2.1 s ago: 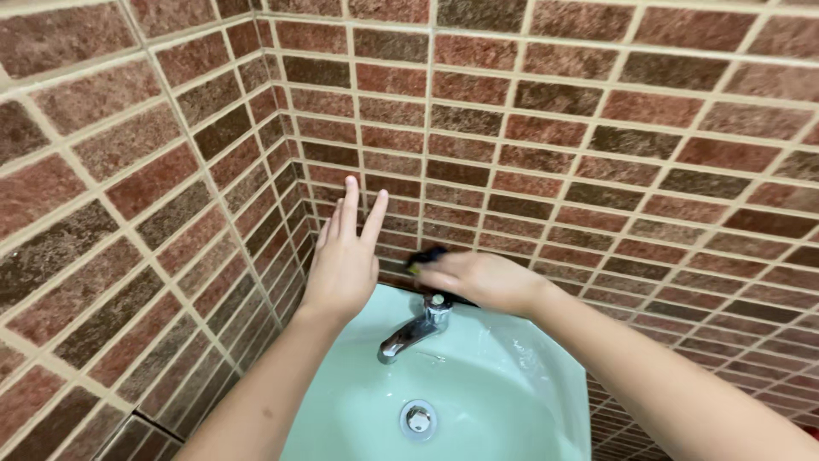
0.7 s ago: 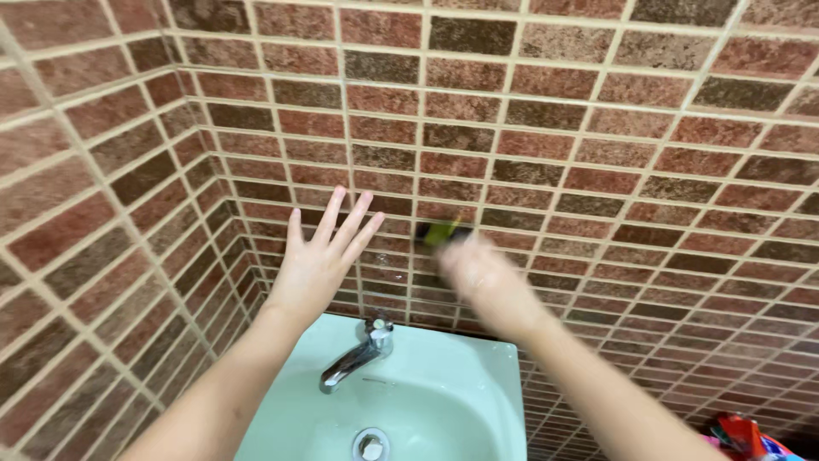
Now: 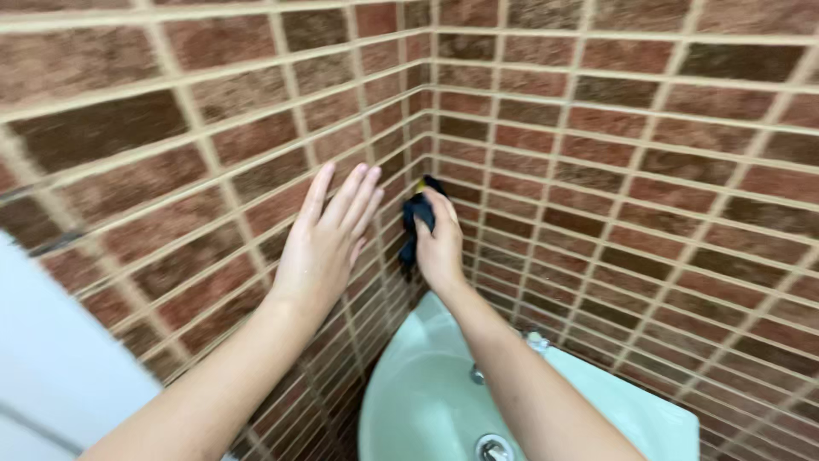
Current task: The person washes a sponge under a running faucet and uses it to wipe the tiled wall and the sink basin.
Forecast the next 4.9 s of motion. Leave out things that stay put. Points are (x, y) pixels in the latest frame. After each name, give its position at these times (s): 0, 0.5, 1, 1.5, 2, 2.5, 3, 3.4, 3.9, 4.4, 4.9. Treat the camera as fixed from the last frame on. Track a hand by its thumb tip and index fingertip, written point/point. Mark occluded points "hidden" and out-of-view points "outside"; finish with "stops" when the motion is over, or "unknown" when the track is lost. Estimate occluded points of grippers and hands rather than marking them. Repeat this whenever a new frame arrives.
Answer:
dark cloth sponge with yellow patch: (418, 214) (401, 204) (416, 240) (410, 298) (337, 319) (424, 275) (493, 395) (545, 369) (548, 372) (540, 394) (585, 396)
chrome faucet with knob: (530, 346) (530, 346) (530, 346) (530, 346) (530, 346) (530, 346) (530, 346) (530, 346) (530, 346) (512, 361) (520, 369)
left hand: (363, 245)/(380, 184) (243, 258)/(243, 169) (253, 297)/(264, 219) (252, 293)/(272, 229) (260, 300)/(277, 246) (265, 299)/(277, 244) (433, 366)/(431, 320) (466, 383)/(497, 343) (476, 375)/(506, 352) (492, 376)/(508, 353) (491, 393)/(507, 372)
right hand: (417, 210)/(424, 186) (371, 211)/(388, 198) (401, 254)/(420, 238) (393, 297)/(406, 292) (299, 349)/(333, 312) (415, 287)/(424, 266) (514, 439)/(491, 404) (549, 384)/(541, 350) (555, 388)/(542, 360) (548, 422)/(532, 386) (578, 385)/(575, 363)

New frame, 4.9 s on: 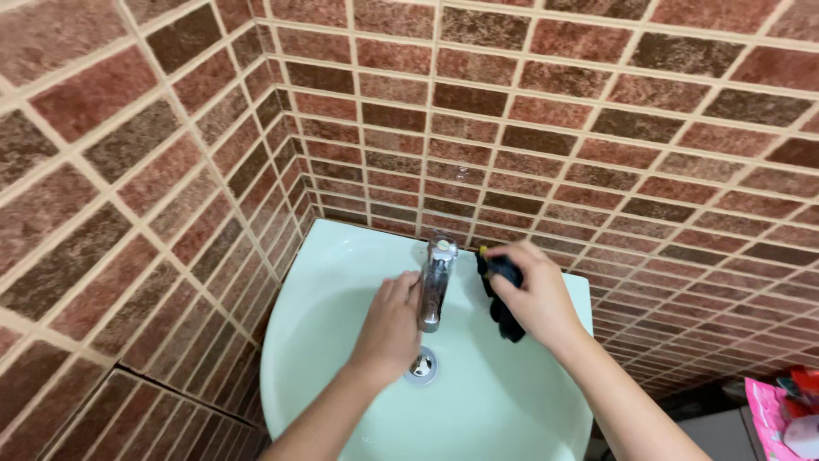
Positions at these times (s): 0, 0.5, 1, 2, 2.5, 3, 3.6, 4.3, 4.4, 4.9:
dark cloth sponge with yellow patch: (502, 288) (396, 246) (409, 278) (406, 286) (447, 329) (435, 304) (440, 304) (442, 297) (439, 293) (449, 310)
left hand: (411, 310)/(424, 285) (393, 255)/(401, 226) (403, 286)/(411, 267) (410, 311)/(419, 287) (430, 320)/(415, 299) (414, 300)/(416, 283) (420, 322)/(412, 281) (397, 300)/(413, 262) (403, 301)/(415, 263) (440, 319)/(429, 292)
right hand: (494, 280)/(489, 259) (475, 221)/(459, 231) (466, 285)/(468, 266) (466, 291)/(468, 271) (481, 302)/(476, 301) (451, 293)/(464, 275) (469, 292)/(460, 279) (466, 286)/(459, 266) (460, 279)/(457, 261) (480, 313)/(465, 289)

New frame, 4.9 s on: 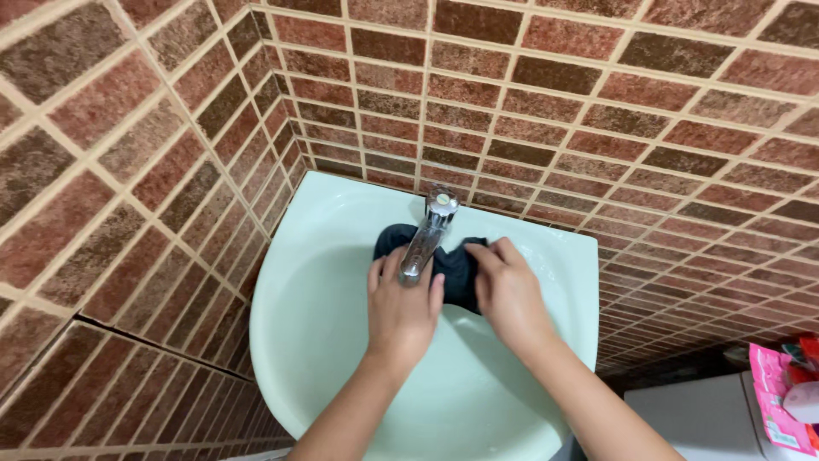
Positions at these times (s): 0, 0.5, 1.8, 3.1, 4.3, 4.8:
dark cloth sponge with yellow patch: (450, 270) (497, 262) (537, 296) (436, 364) (388, 291) (394, 289)
left hand: (440, 279)/(429, 250) (529, 260)/(522, 237) (316, 257)/(340, 216) (430, 283)/(416, 280) (392, 258)/(390, 250) (424, 245)/(412, 257)
right hand: (484, 275)/(469, 248) (534, 252)/(534, 230) (562, 272)/(549, 238) (431, 220)/(432, 194) (425, 264)/(413, 265) (439, 226)/(437, 192)

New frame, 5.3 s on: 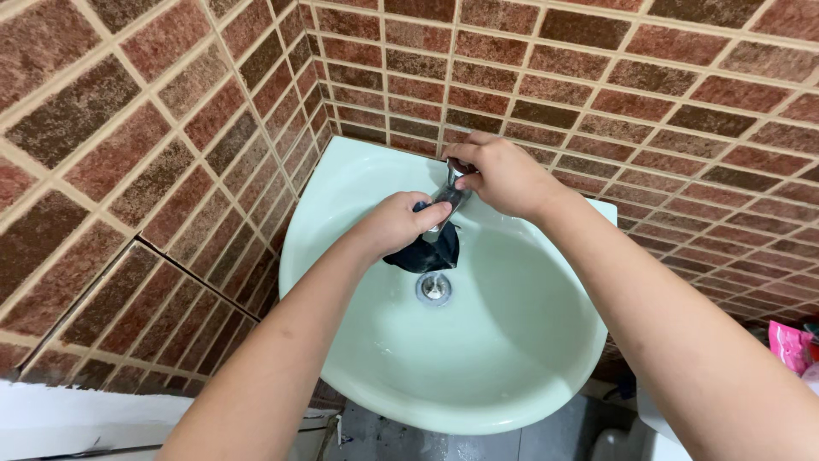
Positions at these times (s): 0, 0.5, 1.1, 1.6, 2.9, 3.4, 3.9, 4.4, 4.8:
dark cloth sponge with yellow patch: (424, 250) (418, 279) (411, 267) (362, 331) (485, 309) (404, 263) (427, 289) (462, 315) (459, 323)
left hand: (449, 210)/(434, 228) (402, 226)/(415, 249) (359, 226)/(357, 225) (310, 272)/(338, 243) (330, 279)/(338, 278) (371, 319)/(374, 283) (381, 317)/(387, 285) (393, 318)/(403, 285) (409, 338)/(418, 307)
right hand: (461, 186)/(447, 154) (473, 204)/(481, 218) (417, 228)/(393, 244) (381, 356)/(378, 335) (492, 313)/(496, 294) (422, 280)/(416, 270) (435, 316)/(431, 311) (475, 336)/(461, 323) (471, 325)/(467, 297)

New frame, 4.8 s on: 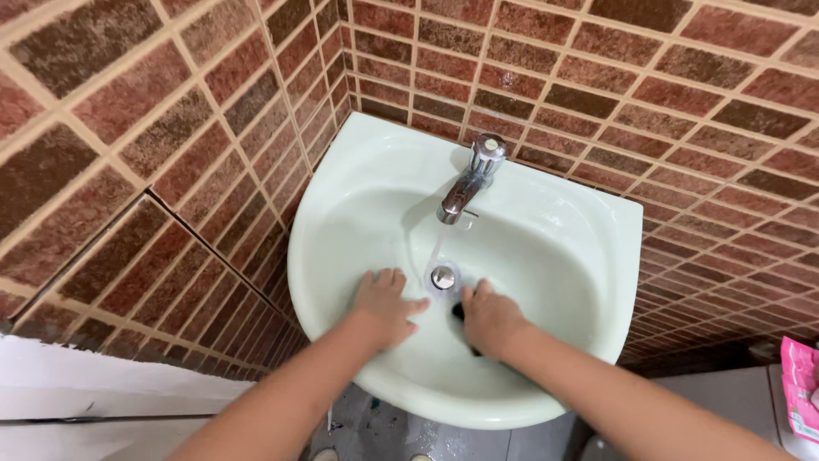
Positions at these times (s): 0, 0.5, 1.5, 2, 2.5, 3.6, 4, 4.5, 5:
dark cloth sponge with yellow patch: (463, 318) (398, 239) (534, 213) (532, 203) (597, 222) (335, 156) (416, 161) (430, 179) (508, 185)
left hand: (412, 328)/(422, 297) (324, 251)/(346, 203) (453, 224)/(463, 226) (443, 218)/(460, 221) (434, 170)/(420, 126) (322, 192)/(303, 157) (321, 195)/(311, 171) (381, 213)/(365, 163) (461, 227)/(466, 177)
right hand: (474, 321)/(473, 292) (406, 253)/(396, 234) (545, 210)/(534, 176) (540, 205)/(542, 170) (598, 232)/(613, 192) (345, 157)/(338, 130) (410, 189)/(416, 154) (438, 216)/(442, 174) (506, 213)/(512, 171)

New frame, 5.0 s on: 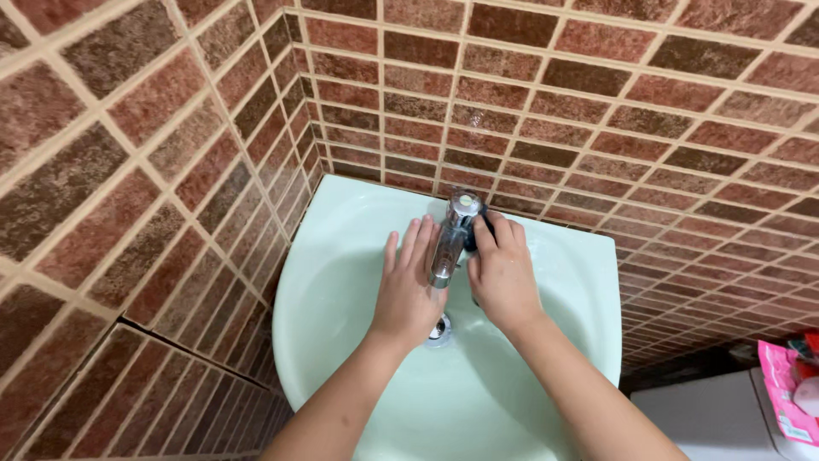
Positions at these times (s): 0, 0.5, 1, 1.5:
dark cloth sponge with yellow patch: (481, 230) (424, 325) (394, 284) (424, 315)
left hand: (441, 276)/(439, 228) (405, 259)/(403, 269) (376, 274)/(396, 270) (419, 285)/(418, 290)
right hand: (483, 258)/(483, 217) (427, 272)/(411, 286) (373, 299)/(380, 282) (422, 264)/(418, 285)

